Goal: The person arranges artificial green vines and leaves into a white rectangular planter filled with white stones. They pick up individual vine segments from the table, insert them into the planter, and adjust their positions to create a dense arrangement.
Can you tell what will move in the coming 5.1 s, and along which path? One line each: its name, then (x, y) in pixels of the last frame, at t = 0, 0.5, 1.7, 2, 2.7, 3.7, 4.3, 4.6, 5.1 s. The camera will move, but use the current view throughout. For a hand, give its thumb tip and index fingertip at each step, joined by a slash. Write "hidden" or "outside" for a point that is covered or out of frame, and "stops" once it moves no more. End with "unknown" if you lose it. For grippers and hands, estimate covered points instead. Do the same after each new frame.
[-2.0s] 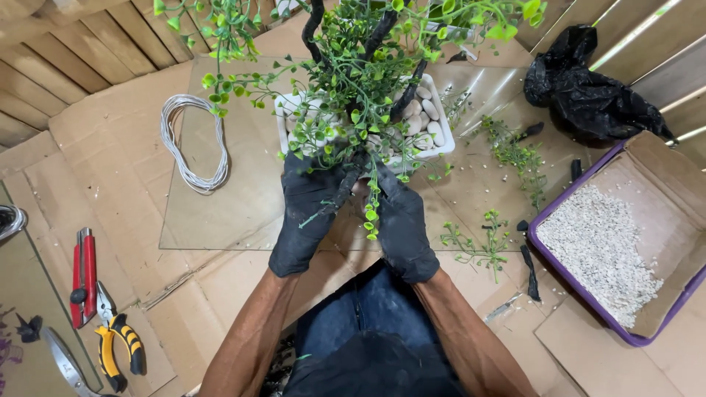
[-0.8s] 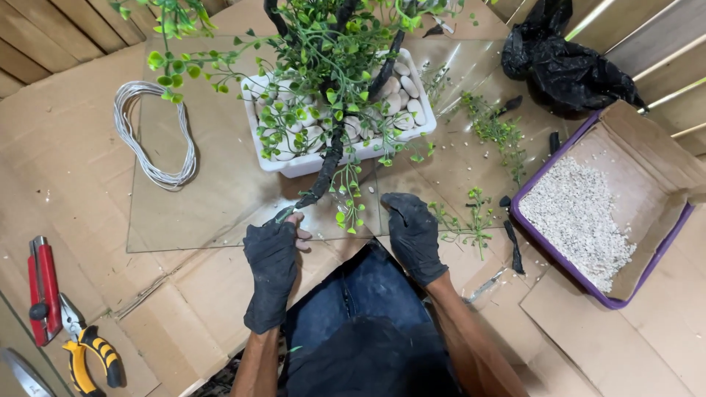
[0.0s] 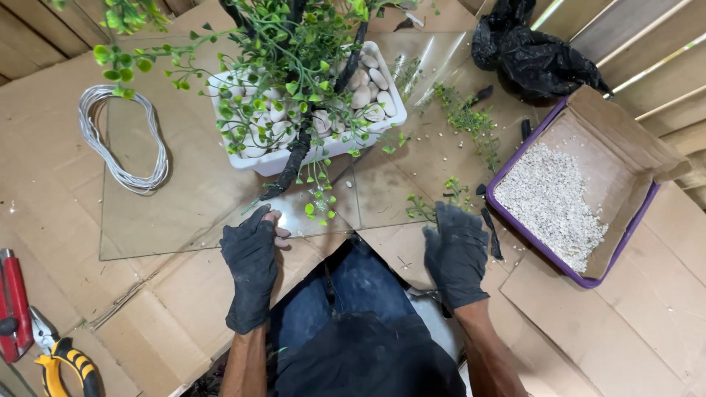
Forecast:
branched green vine sprig: (439, 203) (428, 209) (412, 189) (418, 186) (428, 187) (417, 152) stops
small green leafy vine segment: hidden hidden hidden hidden (344, 184) (366, 236) (332, 273) (267, 301) (232, 278)
left hand: (270, 214)/(271, 208) (268, 217)/(271, 211) (402, 213)/(375, 176) (394, 205)/(372, 187) (361, 200)/(355, 212) (373, 249)/(379, 274) (313, 253)/(318, 236) (304, 257)/(272, 256) (295, 246)/(262, 244)
right hand: (423, 227)/(437, 202) (440, 212)/(442, 198) (425, 189)/(424, 179) (429, 188)/(429, 175) (425, 187)/(422, 175) (392, 205)/(384, 193) (388, 225)/(374, 219) (322, 274)/(313, 245) (298, 251)/(294, 235)

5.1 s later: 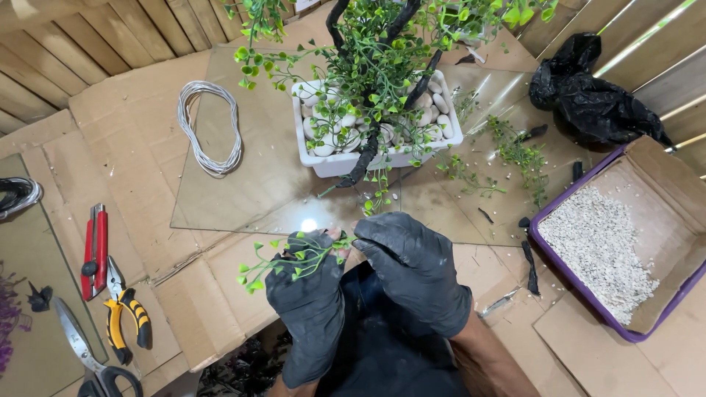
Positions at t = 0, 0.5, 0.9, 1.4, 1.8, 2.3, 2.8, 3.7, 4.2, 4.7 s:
small green leafy vine segment: (293, 260) (289, 243) (273, 244) (274, 247) (249, 196) (277, 160) (286, 154) (286, 156) (290, 156) (293, 154)
left hand: (345, 245)/(316, 238) (339, 246)/(326, 232) (341, 246)/(331, 247) (344, 237)/(322, 247) (315, 193)/(316, 208) (332, 175)/(340, 167) (353, 173)/(341, 160) (350, 167)/(342, 172) (351, 164)/(341, 184) (362, 166)/(345, 176)
right hand: (362, 243)/(363, 227) (368, 240)/(369, 230) (356, 240)/(353, 227) (355, 233)/(351, 221) (356, 228)/(371, 206) (436, 225)/(436, 216) (432, 222)/(435, 218) (425, 223)/(430, 219) (427, 209)/(427, 202) (396, 170)/(390, 155)

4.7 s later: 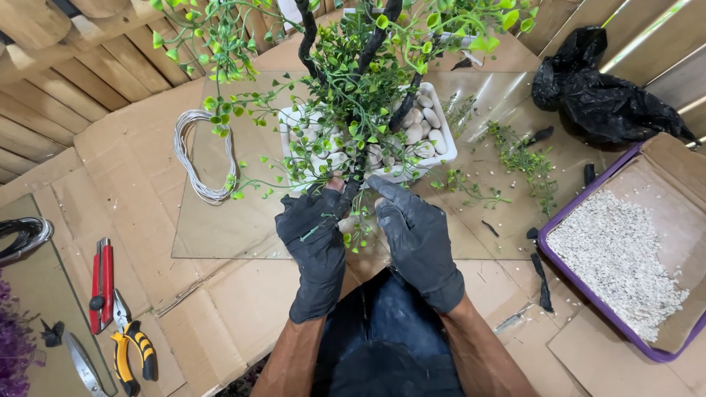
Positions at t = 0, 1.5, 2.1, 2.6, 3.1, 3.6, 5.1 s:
left hand: (352, 188)/(336, 199) (352, 208)/(341, 190) (351, 189)/(341, 195) (340, 187)/(327, 197) (327, 191)/(332, 187) (327, 190)/(339, 184) (343, 183)/(336, 176)
right hand: (378, 197)/(373, 180) (367, 204)/(362, 183) (370, 213)/(368, 189) (376, 211)/(371, 185) (368, 206)/(365, 185) (366, 212)/(362, 191) (361, 210)/(364, 187)

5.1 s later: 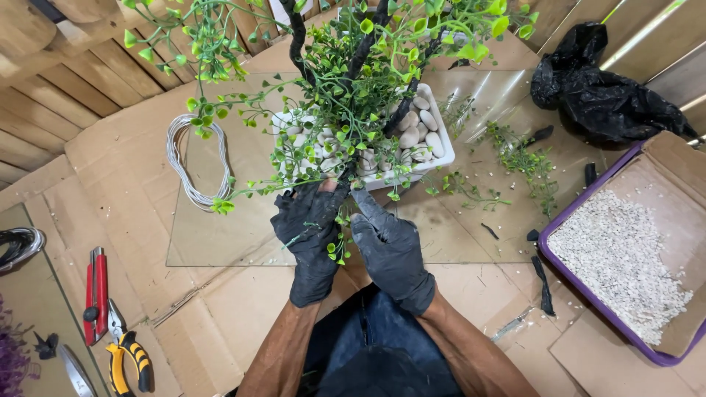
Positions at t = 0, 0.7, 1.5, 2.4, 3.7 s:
small green leafy vine segment: (269, 190) (268, 183) (272, 176) (283, 179) (287, 164)
left hand: (337, 189)/(330, 182) (338, 189)/(336, 184) (339, 191)/(342, 183) (330, 203)/(322, 203) (332, 184)/(323, 176)
right hand: (355, 218)/(358, 195) (346, 208)/(362, 188) (349, 212)/(359, 193) (372, 227)/(380, 209) (424, 254)/(428, 239)

